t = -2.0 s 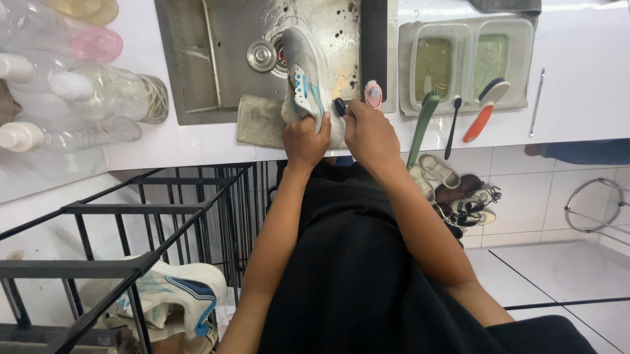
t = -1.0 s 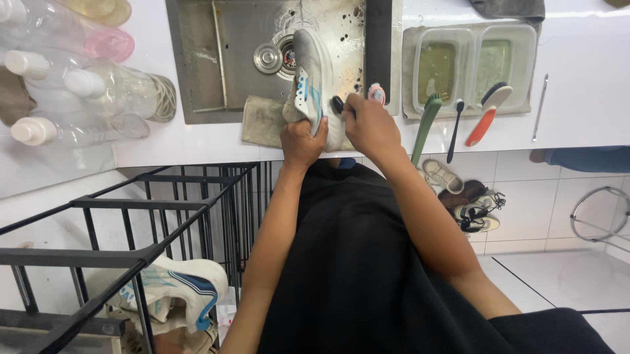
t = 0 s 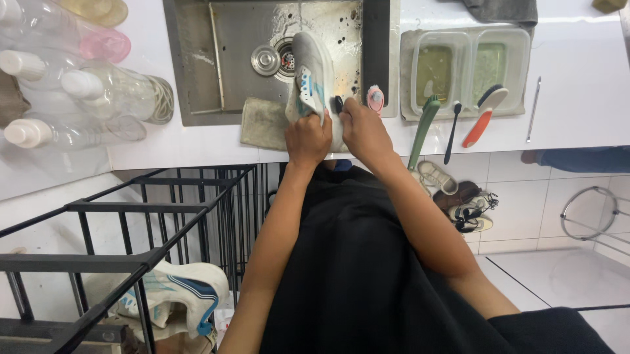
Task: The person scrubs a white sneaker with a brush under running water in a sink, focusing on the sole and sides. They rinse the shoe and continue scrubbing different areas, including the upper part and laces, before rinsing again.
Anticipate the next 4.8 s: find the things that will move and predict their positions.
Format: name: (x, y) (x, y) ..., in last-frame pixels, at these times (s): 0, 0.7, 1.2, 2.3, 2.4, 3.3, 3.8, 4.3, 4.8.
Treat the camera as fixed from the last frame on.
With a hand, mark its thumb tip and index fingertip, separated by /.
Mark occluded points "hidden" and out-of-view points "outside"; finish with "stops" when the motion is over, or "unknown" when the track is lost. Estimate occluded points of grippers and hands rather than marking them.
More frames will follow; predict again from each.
black scrubbing brush: (344, 111) (343, 121) (344, 119) (342, 107) (339, 101) (338, 95) (338, 62) (335, 102) (380, 78)
left hand: (328, 112)/(319, 133) (327, 111)/(321, 131) (329, 112)/(321, 133) (329, 114)/(322, 134) (324, 110)/(318, 129) (317, 110)/(310, 128) (318, 113)/(308, 130) (296, 107)/(285, 111) (300, 122)/(286, 109)
right hand: (345, 114)/(344, 117) (346, 123)/(345, 125) (345, 120)/(345, 122) (341, 109)/(343, 112) (341, 103)/(341, 107) (341, 96)/(338, 99) (341, 63)/(338, 66) (333, 104)/(334, 101) (360, 75)/(359, 78)

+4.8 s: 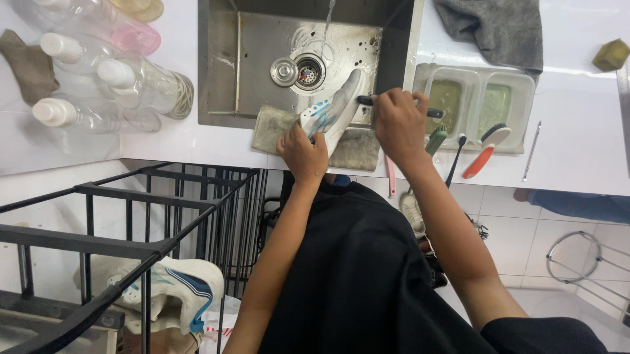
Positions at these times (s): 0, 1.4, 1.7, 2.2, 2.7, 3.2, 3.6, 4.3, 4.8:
black scrubbing brush: (396, 106) (360, 101) (358, 105) (356, 120) (359, 115) (357, 112) (362, 97) (361, 106) (367, 117)
left hand: (314, 137)/(302, 123) (319, 123)/(312, 137) (318, 122)/(312, 136) (318, 121)/(310, 133) (318, 123)/(310, 137) (316, 121)/(310, 135) (315, 123)/(309, 136) (316, 125)/(311, 140) (324, 136)/(315, 155)
right hand: (377, 101)/(376, 104) (357, 99)/(359, 102) (355, 103)/(356, 106) (352, 120)/(352, 123) (355, 114)/(357, 117) (352, 113)/(353, 115) (358, 98)/(357, 100) (357, 108)/(359, 107) (364, 117)/(370, 117)

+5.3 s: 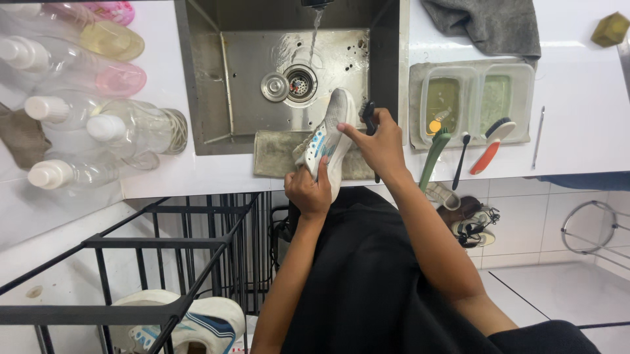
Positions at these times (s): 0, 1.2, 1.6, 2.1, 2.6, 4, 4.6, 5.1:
white sneaker with blue stripes: (330, 138) (355, 169) (364, 173) (370, 172) (375, 170) (383, 176) (366, 179) (353, 175)
black scrubbing brush: (371, 133) (395, 151) (401, 151) (413, 146) (426, 142) (420, 151) (404, 140) (388, 141)
left hand: (325, 157)/(319, 175) (363, 173)/(359, 148) (374, 177)/(368, 152) (379, 170)/(371, 147) (391, 167)/(380, 143) (391, 182)/(390, 159) (365, 185)/(366, 169) (351, 188)/(345, 176)
right hand: (345, 125)/(369, 120) (382, 135)/(375, 150) (388, 131)/(390, 155) (388, 126)/(401, 152) (396, 127)/(412, 150) (389, 138)/(406, 164) (385, 120)/(393, 149) (372, 125)/(377, 151)

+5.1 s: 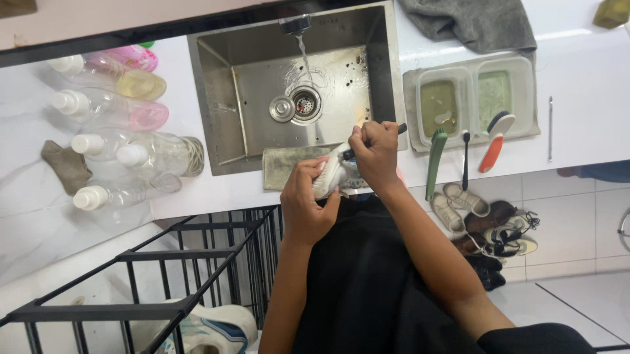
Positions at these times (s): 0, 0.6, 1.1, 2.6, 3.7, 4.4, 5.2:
white sneaker with blue stripes: (333, 173) (319, 174) (307, 172) (312, 85) (302, 60) (263, 50) (307, 67)
black scrubbing brush: (372, 143) (358, 145) (385, 111) (348, 69) (362, 63) (337, 95) (344, 111)
left hand: (332, 186)/(325, 174) (312, 186)/(307, 174) (276, 195)/(262, 190) (297, 90)/(283, 75) (245, 21)/(241, 24) (183, 34)/(192, 45) (279, 34)/(267, 43)
right hand: (355, 129)/(363, 152) (338, 130)/(348, 152) (390, 97)/(384, 122) (319, 38)/(325, 36) (350, 67)/(356, 70) (328, 56)/(327, 68) (335, 80)/(336, 88)

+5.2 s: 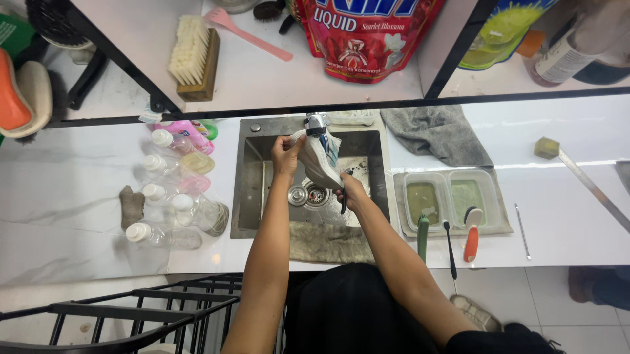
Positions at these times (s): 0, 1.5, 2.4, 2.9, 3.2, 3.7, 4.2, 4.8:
white sneaker with blue stripes: (320, 159) (313, 163) (315, 176) (335, 186) (331, 181) (309, 189) (306, 194) (300, 193)
black scrubbing brush: (345, 195) (340, 156) (362, 168) (423, 197) (418, 181) (340, 191) (332, 198) (351, 207)
left hand: (304, 135)/(295, 141) (308, 156)/(297, 158) (312, 167)/(302, 169) (344, 188)/(324, 176) (337, 184)/(320, 181) (320, 193)/(304, 195) (327, 199)/(319, 198) (331, 208)/(321, 204)
right hand: (340, 171)/(341, 178) (337, 157)/(336, 151) (360, 171)/(359, 164) (429, 195)/(431, 197) (420, 187)/(423, 183) (335, 191)/(339, 192) (330, 200)/(333, 200) (346, 209)/(350, 210)

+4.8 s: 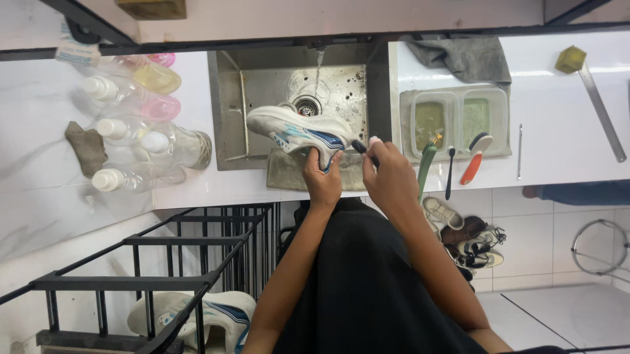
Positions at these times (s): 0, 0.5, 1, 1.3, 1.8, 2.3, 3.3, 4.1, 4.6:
white sneaker with blue stripes: (303, 133) (295, 121) (296, 119) (306, 125) (324, 135) (312, 142) (310, 147) (302, 141) (309, 154)
black scrubbing brush: (370, 155) (355, 145) (355, 139) (367, 148) (357, 147) (349, 146) (351, 144) (348, 139) (349, 156)
left hand: (341, 151)/(328, 145) (338, 159)/(333, 151) (340, 154)/(334, 144) (344, 146)/(328, 139) (327, 133)/(316, 126) (306, 141)/(300, 135) (302, 147)/(296, 140) (282, 144)/(283, 137) (291, 152)/(293, 148)
right hand: (364, 158)/(369, 159) (355, 147)/(358, 150) (352, 144)/(357, 145) (362, 149)/(366, 153) (349, 143)/(354, 147) (343, 143)/(345, 146) (347, 140)/(347, 146) (343, 137)/(342, 140) (337, 150)/(339, 151)

